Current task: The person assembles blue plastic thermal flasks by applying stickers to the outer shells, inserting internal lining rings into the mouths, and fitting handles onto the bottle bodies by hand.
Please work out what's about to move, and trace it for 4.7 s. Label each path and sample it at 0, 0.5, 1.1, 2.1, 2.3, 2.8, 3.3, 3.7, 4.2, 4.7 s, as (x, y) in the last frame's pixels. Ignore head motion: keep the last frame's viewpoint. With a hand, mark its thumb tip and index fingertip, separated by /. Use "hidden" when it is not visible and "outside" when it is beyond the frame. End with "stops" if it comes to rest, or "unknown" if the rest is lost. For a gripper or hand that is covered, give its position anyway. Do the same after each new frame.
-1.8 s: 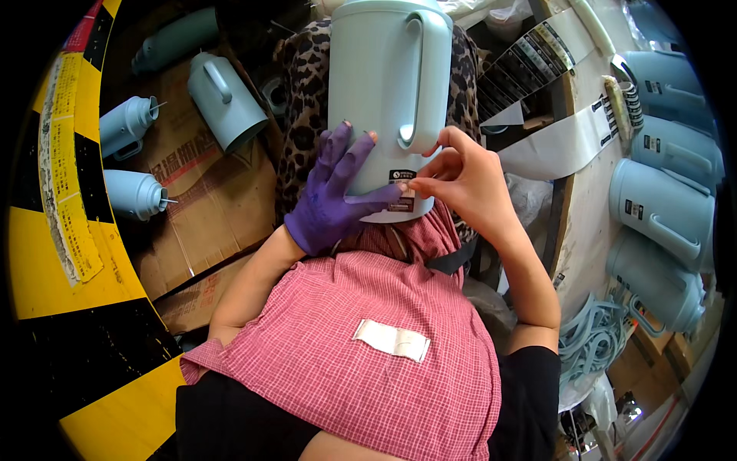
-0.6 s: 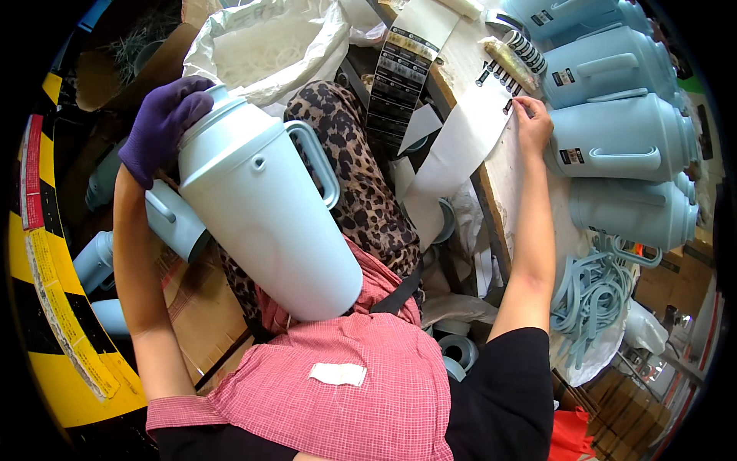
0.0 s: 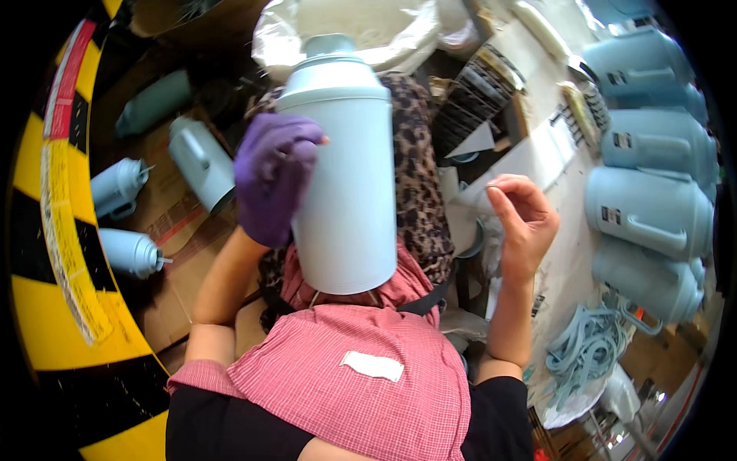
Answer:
light blue flask shell: (342, 173) (331, 173) (335, 169) (314, 158) (298, 130) (348, 93) (314, 84) (376, 147) (463, 237) (448, 237)
narrow black logo sticker: (501, 136) (339, 128) (345, 118) (284, 99) (241, 84) (239, 78) (199, 122) (246, 170) hidden hidden
round blue base cap: hidden hidden hidden hidden (470, 385) (471, 389) (435, 303) (542, 311) (563, 297) hidden
left hand: (309, 146)/(308, 132) (319, 129)/(306, 135) (314, 121)/(291, 135) (319, 36)/(338, 37) (289, 24)/(309, 1) (263, 60)/(271, 31) (223, 112)/(219, 85) (255, 140)/(257, 119) (317, 207)/(319, 176) unknown
right hand: (490, 191)/(495, 183) (354, 128)/(364, 124) (361, 118)/(374, 112) (465, 389)/(465, 392) (456, 386)/(455, 379) (467, 383)/(475, 366) (447, 307)/(460, 287) (525, 359)/(543, 326) (543, 335)/(554, 302) (515, 276)/(515, 255)

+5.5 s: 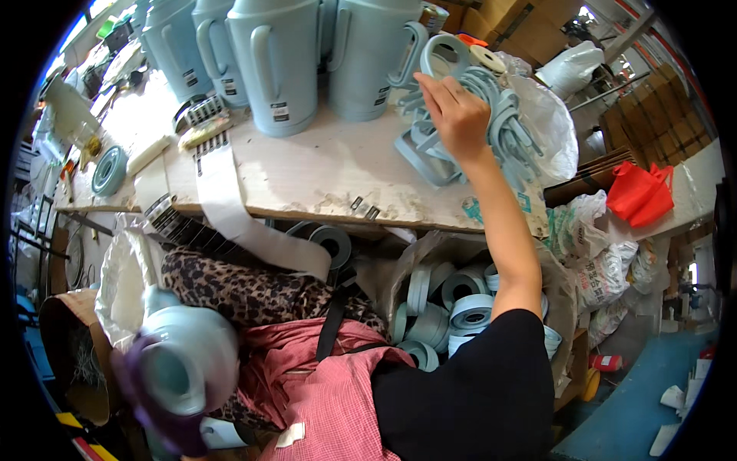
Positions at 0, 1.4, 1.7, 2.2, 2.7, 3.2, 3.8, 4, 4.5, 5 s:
light blue flask shell: (184, 360) (191, 418) (235, 397) (238, 394) (243, 391) (148, 371) (132, 76) (137, 71) (131, 93) (131, 93)
light blue flask shell: (191, 443) (191, 443) (191, 443) (191, 443) (191, 443) (187, 437) (183, 430) (190, 428) (207, 432) (201, 437)
blue U-shaped carry handle: (443, 52) (86, 320) (135, 347) (141, 369) (146, 365) (80, 301) hidden hidden hidden hidden
left hand: (202, 385)/(133, 341) (230, 436)/outside outside (198, 425)/(177, 408) (191, 415)/(178, 402) (101, 424)/(102, 430) (206, 430)/(195, 425) (226, 437)/(219, 432) (222, 426)/(223, 426) (204, 437)/(205, 441)
right hand: (428, 86)/(421, 73) (122, 291)/(107, 265) (147, 308)/(138, 298) (186, 330)/(155, 290) (189, 326)/(163, 290) (131, 317)/(132, 332) (140, 77)/(150, 61) (147, 77)/(162, 56) outside (207, 453)/(183, 457)

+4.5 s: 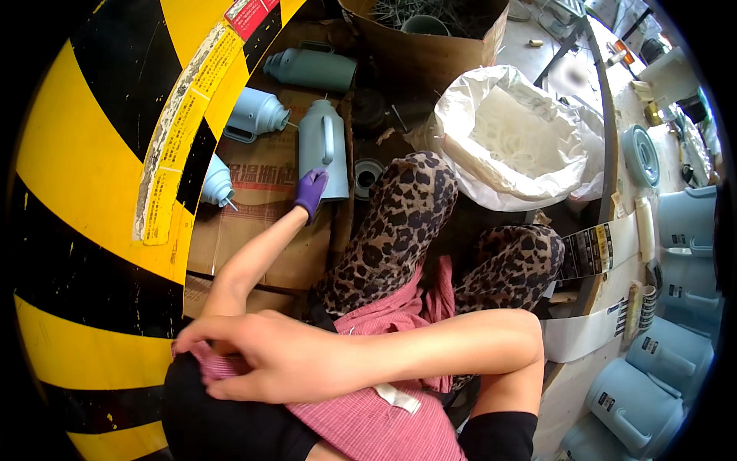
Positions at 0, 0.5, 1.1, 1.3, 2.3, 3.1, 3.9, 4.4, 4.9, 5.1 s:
light blue flask shell: (322, 150) (322, 152) (331, 200) (351, 203) outside (466, 279) (468, 271) (465, 272) (401, 228) (432, 242)
blue plastic sprue: (326, 98) (330, 85) (318, 194) (329, 237) hidden hidden hidden hidden hidden hidden
translucent white lining ring: hidden hidden hidden hidden hidden (514, 251) (470, 292) (468, 284) hidden hidden
left hand: (327, 170)/(327, 169) (317, 149)/(311, 145) (312, 256)/(324, 127) (329, 256)/(353, 149) outside (435, 346)/(484, 278) (457, 336)/(464, 277) (463, 316)/(463, 269) (369, 251)/(412, 173) (481, 134)/(494, 132)
right hand: (223, 396)/(192, 351) (338, 293)/(320, 214) (322, 230)/(312, 187) (329, 235)/(322, 211) (534, 132)/(532, 128) (521, 273)/(530, 277) (470, 318)/(482, 300) (478, 286)/(482, 276) (592, 284)/(592, 273) (601, 255)/(623, 253)

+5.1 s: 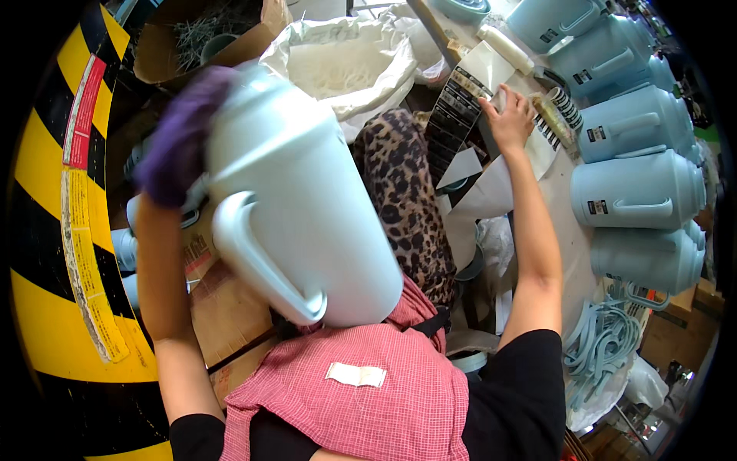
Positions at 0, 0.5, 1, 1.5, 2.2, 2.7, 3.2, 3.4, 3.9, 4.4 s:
light blue flask shell: (302, 202) (341, 200) (343, 209) (350, 213) (343, 204) (337, 215) (343, 202) (339, 203) (343, 199) (350, 214)
square black label sticker: hidden (487, 94) (421, 273) (365, 279) (357, 292) hidden hidden hidden hidden hidden
narrow black logo sticker: hidden hidden hidden hidden (527, 127) (528, 128) (372, 187) (355, 164) (350, 158) (332, 157)
left hand: (236, 96)/(259, 84) (303, 87)/(305, 79) (346, 325)/(321, 272) (351, 289)/(361, 284) (305, 92)/(319, 82) (323, 107)/(302, 103) (318, 164)/(319, 152) (337, 173)/(330, 168) (333, 159)/(319, 160) (345, 156)/(311, 106)
right hand: (482, 99)/(502, 83) (491, 93)/(495, 89) (432, 257)/(430, 215) (374, 271)/(386, 241) (530, 126)/(534, 118) (530, 134)/(533, 132) (392, 181)/(395, 175) (370, 164)/(374, 162) (362, 157)/(369, 159) (375, 168)/(378, 142)

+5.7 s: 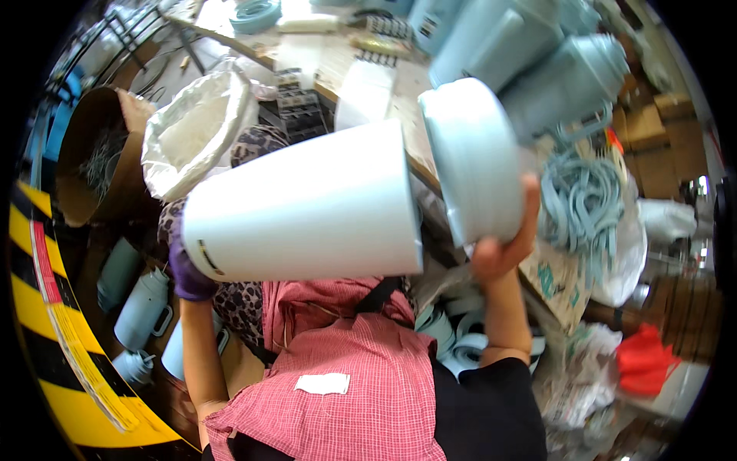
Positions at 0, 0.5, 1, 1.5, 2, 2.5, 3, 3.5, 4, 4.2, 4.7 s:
light blue flask shell: (302, 207) (224, 216) (245, 220) (220, 251) (216, 271) (253, 312) (208, 310) (162, 357) (176, 353) (101, 335) (221, 68)
narrow black logo sticker: (210, 257) (198, 306) (181, 289) (159, 317) hidden hidden hidden hidden hidden hidden outside
round blue base cap: (472, 161) (402, 147) (391, 178) (335, 235) (316, 267) hidden hidden hidden hidden hidden (255, 214)
blue U-shaped carry handle: hidden hidden hidden (535, 199) (519, 191) (440, 94) (179, 133) (187, 183) (188, 186) (168, 172) (238, 117)
left hand: (207, 235)/(201, 211) (154, 289)/(136, 267) (148, 256)/(138, 239) (102, 285)/(91, 231) (111, 291)/(99, 229) (277, 378)/(161, 360) (285, 364)/(153, 334) (218, 310)/(215, 302) (176, 290)/(204, 248) (199, 350)/(187, 306) (173, 237)/(156, 215)
right hand: (462, 252)/(506, 170) (430, 169)/(411, 153) (454, 152)/(380, 89) (541, 223)/(546, 209) (518, 242)/(530, 228) (387, 157)/(461, 88) (272, 161)/(265, 113) (290, 196)/(286, 132) (290, 195)/(289, 136) (309, 192)/(278, 117) (324, 37)/(304, 41)

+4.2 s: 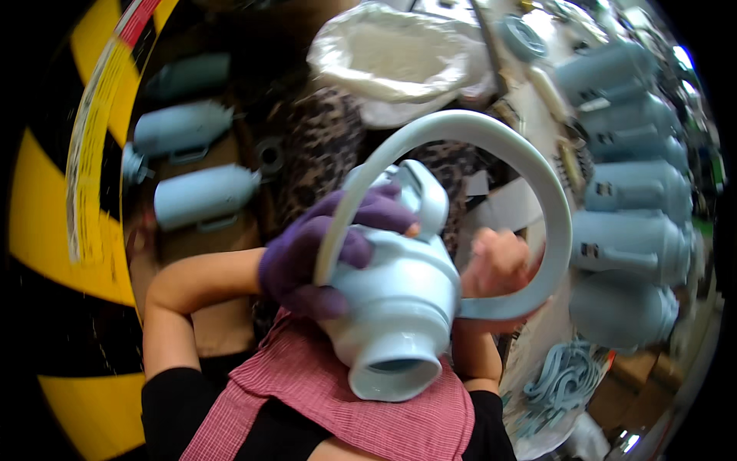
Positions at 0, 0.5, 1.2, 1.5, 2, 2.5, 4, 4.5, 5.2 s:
light blue flask shell: (394, 288) (522, 91) (588, 69) (593, 56) stops
light blue flask shell: (205, 196) (205, 196) (205, 196) (202, 156) (165, 137) (138, 134) (384, 127) (378, 155) (384, 158)
blue U-shaped carry handle: (472, 124) (466, 105) hidden hidden hidden hidden hidden hidden hidden
blue plastic sprue: hidden hidden hidden (269, 187) (223, 202) (287, 296) hidden hidden hidden
translucent white lining ring: hidden hidden hidden hidden hidden hidden (425, 64) (388, 184) (393, 160)
left hand: (341, 305)/(377, 256) (324, 125)/(332, 90) (247, 206)/(244, 200) (254, 189)/(250, 174) (224, 209)/(206, 177) (260, 262)/(260, 190) (383, 224)/(408, 132) (390, 215)/(362, 187) (406, 201)/(381, 152)
right hand: (546, 283)/(561, 207) (575, 143)/(560, 125) (592, 74)/(597, 85) (523, 89)/(521, 81) (310, 195)/(294, 164) (277, 251)/(273, 238) (441, 75)/(434, 66) (407, 184)/(393, 153) (406, 161)/(400, 148)

